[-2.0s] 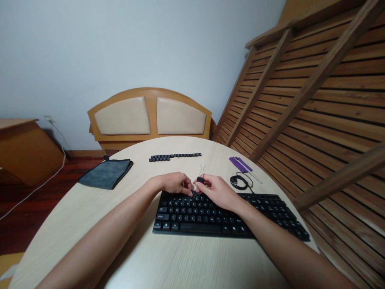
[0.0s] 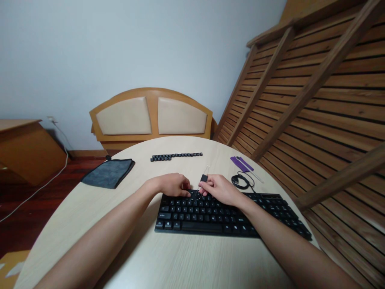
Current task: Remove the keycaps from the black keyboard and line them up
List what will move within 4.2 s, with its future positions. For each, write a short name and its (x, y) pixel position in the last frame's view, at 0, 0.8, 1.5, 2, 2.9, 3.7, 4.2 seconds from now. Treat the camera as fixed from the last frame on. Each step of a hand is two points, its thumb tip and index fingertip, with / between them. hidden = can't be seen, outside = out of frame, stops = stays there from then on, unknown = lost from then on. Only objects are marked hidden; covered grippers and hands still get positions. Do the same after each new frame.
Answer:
wire keycap puller with black grip: (204, 178) (210, 170) (210, 170) (209, 170) (207, 173) stops
black keycap: (195, 195) (198, 180) (199, 182) (200, 182) (171, 157) stops
left hand: (189, 196)/(190, 194) (198, 184)/(198, 180) (200, 183)/(202, 181) (200, 184)/(203, 182) (175, 157)/(177, 155) (173, 159)/(174, 157) (172, 159)/(174, 158)
right hand: (198, 183)/(200, 190) (202, 171)/(200, 177) (201, 172)/(202, 177) (201, 172)/(201, 179) (200, 177)/(199, 176) stops

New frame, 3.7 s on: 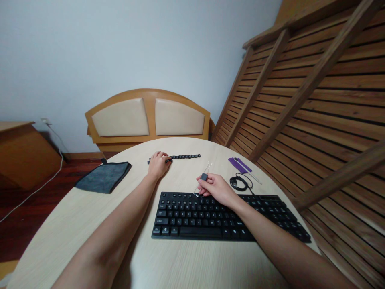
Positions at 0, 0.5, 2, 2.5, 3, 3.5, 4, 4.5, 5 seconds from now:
black keyboard: (226, 216) (226, 216) (226, 216) (213, 218) stops
wire keycap puller with black grip: (204, 177) (204, 177) (192, 185) (181, 188) (184, 190) (183, 190) (179, 186) stops
left hand: (171, 162)/(172, 159) (170, 161)/(171, 159) (195, 186)/(194, 189) (184, 190)/(183, 193) (186, 193)/(185, 196) (186, 192)/(183, 197) (183, 187)/(179, 192) stops
right hand: (197, 181)/(196, 181) (196, 181)/(196, 181) (205, 228)/(195, 190) (192, 223)/(175, 201) (192, 220)/(182, 202) (188, 208)/(189, 204) (186, 206)/(186, 202) (187, 207)/(185, 191) (185, 204)/(182, 199)

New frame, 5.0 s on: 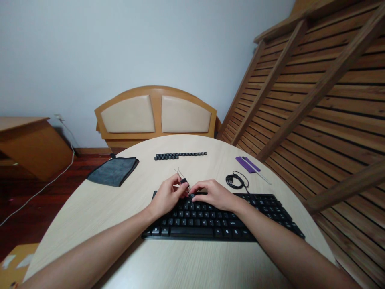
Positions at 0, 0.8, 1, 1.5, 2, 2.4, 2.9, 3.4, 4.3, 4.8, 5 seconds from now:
black keyboard: (223, 216) (223, 216) (223, 216) (223, 216) (223, 216) (223, 216) (218, 215) (213, 213) stops
black keycap: (192, 196) (188, 159) (184, 157) (180, 156) stops
right hand: (192, 200)/(189, 196) (191, 161)/(187, 160) (186, 159)/(185, 158) (183, 158)/(182, 156) (181, 159)/(181, 156) (187, 163)/(184, 157) (206, 207)/(199, 195) (197, 208)/(193, 196) (193, 201)/(191, 197) (194, 203)/(196, 200) (196, 201)/(194, 197)

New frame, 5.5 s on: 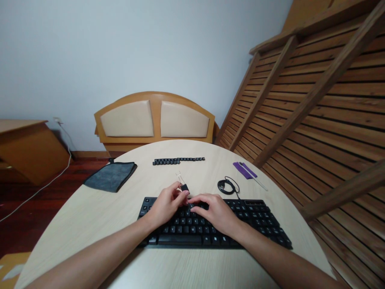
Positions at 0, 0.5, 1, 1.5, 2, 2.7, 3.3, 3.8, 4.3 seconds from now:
black keycap: (192, 205) (193, 201) (188, 164) (182, 161) stops
right hand: (191, 210)/(186, 205) (193, 206)/(191, 201) (191, 166)/(188, 164) (185, 162)/(183, 160) (182, 163)/(181, 160) (181, 163)/(179, 161) (199, 163)/(195, 160) (188, 163)/(186, 155) (186, 162)/(185, 158)

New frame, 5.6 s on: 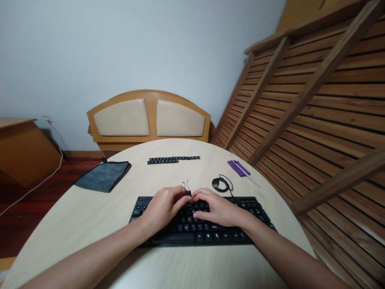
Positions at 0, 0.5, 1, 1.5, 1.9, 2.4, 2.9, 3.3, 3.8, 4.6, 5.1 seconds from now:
wire keycap puller with black grip: (188, 193) (184, 190) (188, 196) (181, 189) (181, 189) (184, 193) (184, 192) (180, 188) stops
black keycap: hidden hidden hidden (187, 203) (189, 203) (190, 207) (189, 208) (192, 201) (190, 163) (181, 161) (180, 160)
left hand: (190, 197)/(186, 204) (187, 193)/(186, 199) (190, 200)/(188, 205) (187, 191)/(185, 197) (187, 193)/(185, 196) (188, 196)/(187, 201) (189, 196)/(184, 200) (186, 191)/(183, 196) stops
right hand: (195, 216)/(192, 206) (192, 216)/(189, 205) (192, 214)/(189, 205) (191, 210)/(188, 203) (190, 209)/(189, 204) (191, 212)/(190, 202) (188, 213)/(186, 209) (193, 202)/(190, 201) (190, 165)/(187, 162) (184, 163)/(181, 161) (182, 162)/(180, 160)

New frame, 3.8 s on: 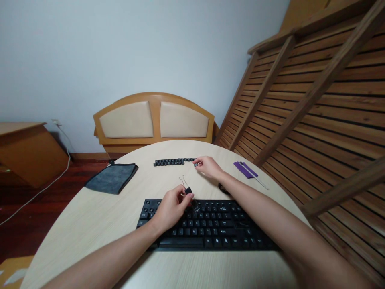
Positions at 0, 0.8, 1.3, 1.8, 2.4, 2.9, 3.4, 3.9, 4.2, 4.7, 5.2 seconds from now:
black keyboard: (210, 224) (210, 224) (210, 224) (210, 224) (210, 224) (202, 225) stops
black keycap: (196, 165) (187, 163) stops
right hand: (196, 167)/(193, 163) (190, 164)/(187, 163) (187, 164)/(185, 162) (188, 164)/(186, 160) (205, 217)/(198, 193) (198, 233)/(195, 204) (198, 227)/(196, 207) (199, 214)/(196, 208) (198, 212)/(197, 208) (197, 209)/(197, 207) (198, 215)/(196, 208)

